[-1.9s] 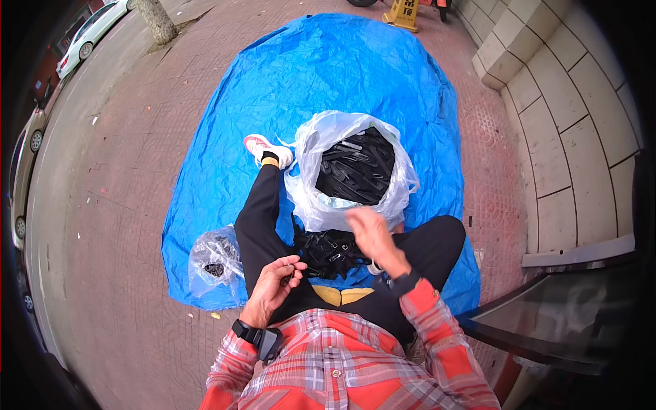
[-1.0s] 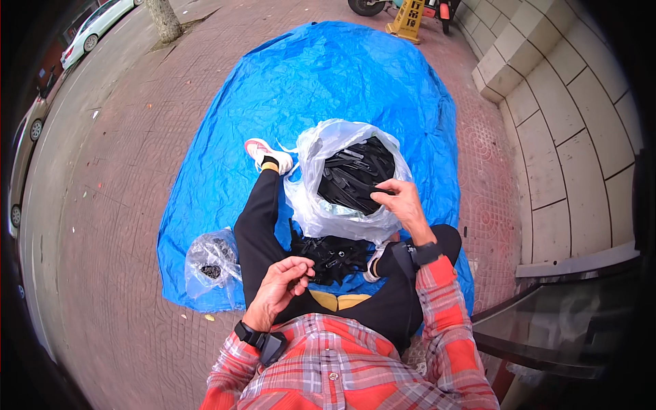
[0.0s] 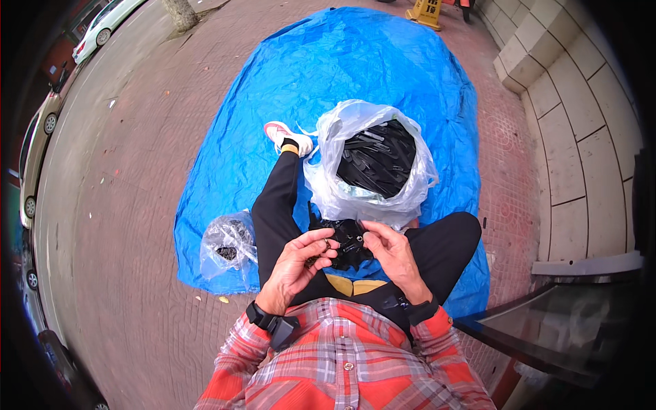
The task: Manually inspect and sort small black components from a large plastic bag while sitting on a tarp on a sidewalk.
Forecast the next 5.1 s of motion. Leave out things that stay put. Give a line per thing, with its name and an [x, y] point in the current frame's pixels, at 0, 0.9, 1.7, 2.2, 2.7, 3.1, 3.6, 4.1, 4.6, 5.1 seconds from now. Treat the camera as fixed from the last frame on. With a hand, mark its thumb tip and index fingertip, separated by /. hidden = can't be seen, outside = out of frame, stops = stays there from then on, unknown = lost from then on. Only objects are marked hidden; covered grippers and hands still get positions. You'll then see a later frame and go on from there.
black strap: [355, 233] [345, 254] [328, 261] [326, 266] [342, 245] [344, 244] [344, 246] [345, 249] [340, 251] [336, 254]
bunch of small metal rings: [316, 256] [311, 253] [309, 263] [308, 267] [319, 255] [325, 255] [321, 256] [321, 257] [325, 257] [314, 257]
left hand: [322, 242]/[329, 234] [329, 251]/[335, 243] [333, 269]/[335, 255] [337, 271]/[338, 257] [339, 254]/[338, 244] [345, 251]/[341, 239] [339, 250]/[341, 240] [340, 248]/[344, 243] [339, 250]/[341, 244] [327, 257]/[336, 243]
right hand: [364, 239]/[362, 222] [351, 262]/[346, 257] [343, 261]/[342, 250] [341, 267]/[341, 268] [351, 236]/[344, 244] [354, 234]/[344, 243] [351, 237]/[345, 246] [356, 239]/[346, 246] [345, 246]/[349, 245] [339, 263]/[346, 244]

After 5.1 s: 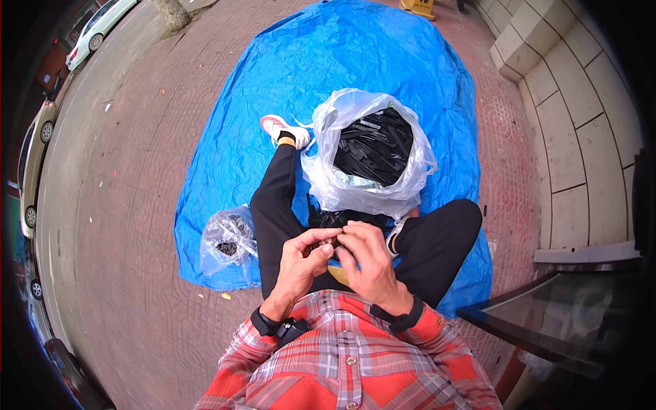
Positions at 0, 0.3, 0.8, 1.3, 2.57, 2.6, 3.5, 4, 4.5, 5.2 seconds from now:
black strap: [336, 243] [344, 244] [336, 247] [337, 248] hidden hidden [350, 253] [348, 228] hidden hidden
black strap: hidden hidden hidden hidden hidden hidden hidden hidden [378, 164] [365, 229]
left hand: [328, 246]/[336, 232] [331, 244]/[340, 236] [341, 252]/[343, 240] [344, 253]/[344, 243] [350, 268]/[350, 259] [350, 269]/[350, 260] [338, 244]/[340, 246] [314, 234]/[320, 227] [308, 242]/[315, 236] [325, 235]/[339, 229]
right hand: [339, 252]/[346, 233] [340, 252]/[347, 233] [346, 252]/[349, 236] [348, 241]/[340, 241] [351, 259]/[347, 265] [350, 259]/[346, 267] [353, 248]/[350, 252] [360, 229]/[359, 222] [380, 168]/[383, 162] [372, 233]/[378, 228]

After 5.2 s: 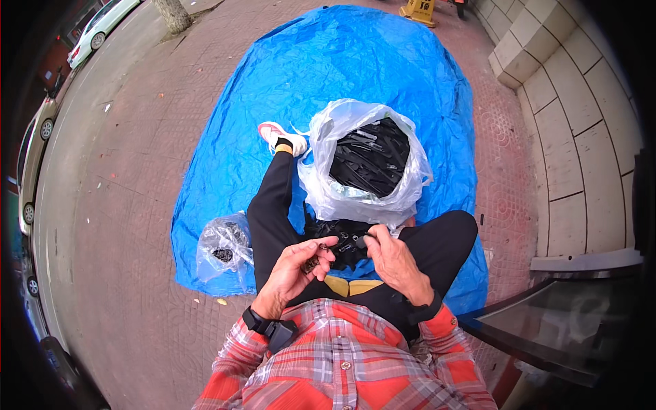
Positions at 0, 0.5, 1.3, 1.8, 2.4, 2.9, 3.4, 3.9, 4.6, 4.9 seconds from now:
black strap: [359, 241] [341, 252] [328, 269] [327, 261] [346, 249] [336, 250] [335, 254] [337, 258] [339, 265] [328, 256]
left hand: [319, 247]/[333, 241] [316, 256]/[325, 247] [325, 273]/[327, 260] [332, 267]/[330, 257] [333, 259]/[329, 253] [330, 251]/[334, 244] [329, 254]/[333, 249] [330, 254]/[331, 248] [329, 262]/[333, 253] [330, 263]/[332, 251]
right hand: [365, 245]/[371, 240] [350, 267]/[344, 260] [346, 276]/[339, 276] [337, 265]/[341, 260] [338, 246]/[337, 254] [342, 242]/[339, 251] [344, 244]/[338, 253] [330, 262]/[334, 257] [337, 265]/[340, 257] [339, 261]/[336, 262]

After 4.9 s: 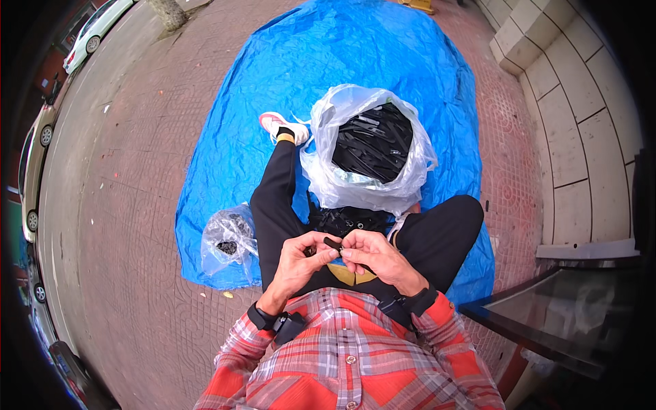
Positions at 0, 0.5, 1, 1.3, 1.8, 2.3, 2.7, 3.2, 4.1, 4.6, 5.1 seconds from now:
black strap: hidden hidden hidden hidden hidden hidden [376, 181] [346, 230] [375, 229] [357, 250] [345, 252]
bunch of small metal rings: [310, 251] hidden hidden hidden hidden hidden [317, 238] [323, 246] [318, 251] [319, 253] [315, 245]
left hand: [336, 251]/[337, 238] [340, 248]/[341, 242] [344, 254]/[345, 244] [340, 257]/[342, 246] [331, 233]/[333, 242] [310, 242]/[317, 236] [322, 218]/[334, 218] [331, 223]/[343, 223] [326, 241]/[336, 235] [323, 242]/[331, 239] [325, 246]/[328, 231]
right hand: [344, 249]/[342, 250] [344, 239]/[341, 240] [350, 247]/[353, 236] [349, 251]/[344, 261] [342, 234]/[347, 244] [359, 146]/[365, 143] [392, 188]/[392, 188] [355, 246]/[351, 236] [375, 236]/[375, 231] [354, 258]/[356, 248] [352, 260]/[347, 253]

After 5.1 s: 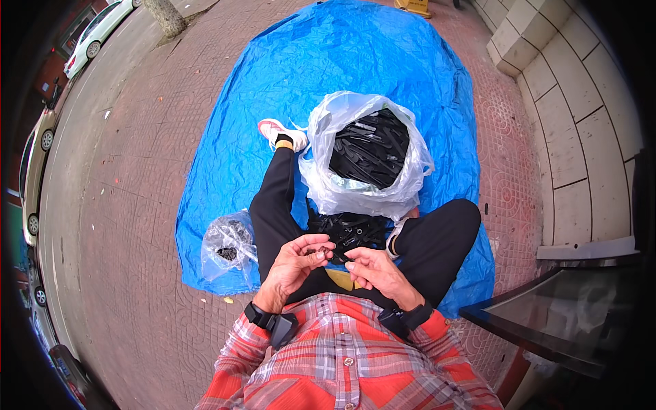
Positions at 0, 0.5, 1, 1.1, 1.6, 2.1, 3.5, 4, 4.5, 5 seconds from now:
black strap: [342, 257] [339, 262] [332, 262] [330, 261] [330, 253] [339, 238] [340, 248] [339, 247] [335, 249] [336, 260]
left hand: [323, 252]/[326, 237] [324, 259]/[329, 247] [333, 270]/[337, 258] [332, 269]/[335, 256] [337, 261]/[336, 249] [338, 248]/[335, 238] [333, 249]/[336, 246] [337, 248]/[339, 245] [322, 249]/[332, 240] [330, 260]/[335, 253]
right hand: [350, 265]/[345, 258] [347, 268]/[341, 263] [345, 268]/[344, 270] [346, 268]/[347, 272] [343, 258]/[346, 252] [344, 234]/[343, 243] [345, 239]/[343, 251] [342, 243]/[344, 249] [336, 262]/[333, 244] [336, 262]/[339, 257]

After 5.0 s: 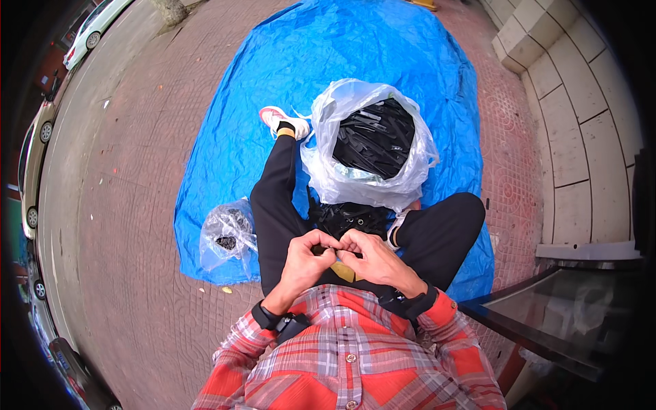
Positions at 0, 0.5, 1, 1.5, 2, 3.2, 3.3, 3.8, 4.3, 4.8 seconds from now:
black strap: [339, 251] [334, 237] [347, 250] [347, 247] [346, 244] hidden hidden hidden hidden hidden
black strap: hidden hidden hidden hidden hidden [393, 149] [398, 163] [378, 188] [351, 219] [350, 242]
left hand: [333, 251]/[338, 244] [337, 247]/[336, 239] [347, 258]/[347, 246] [350, 264]/[350, 251] [347, 245]/[349, 242] [317, 240]/[324, 235] [324, 236]/[330, 231] [362, 249]/[365, 242] [330, 230]/[331, 224] [327, 234]/[333, 225]
right hand: [339, 253]/[342, 248] [344, 240]/[334, 234] [355, 244]/[357, 238] [350, 251]/[350, 250] [348, 240]/[357, 229] [396, 154]/[399, 155] [404, 163]/[403, 169] [366, 240]/[364, 233] [369, 232]/[359, 214] [355, 253]/[355, 244]

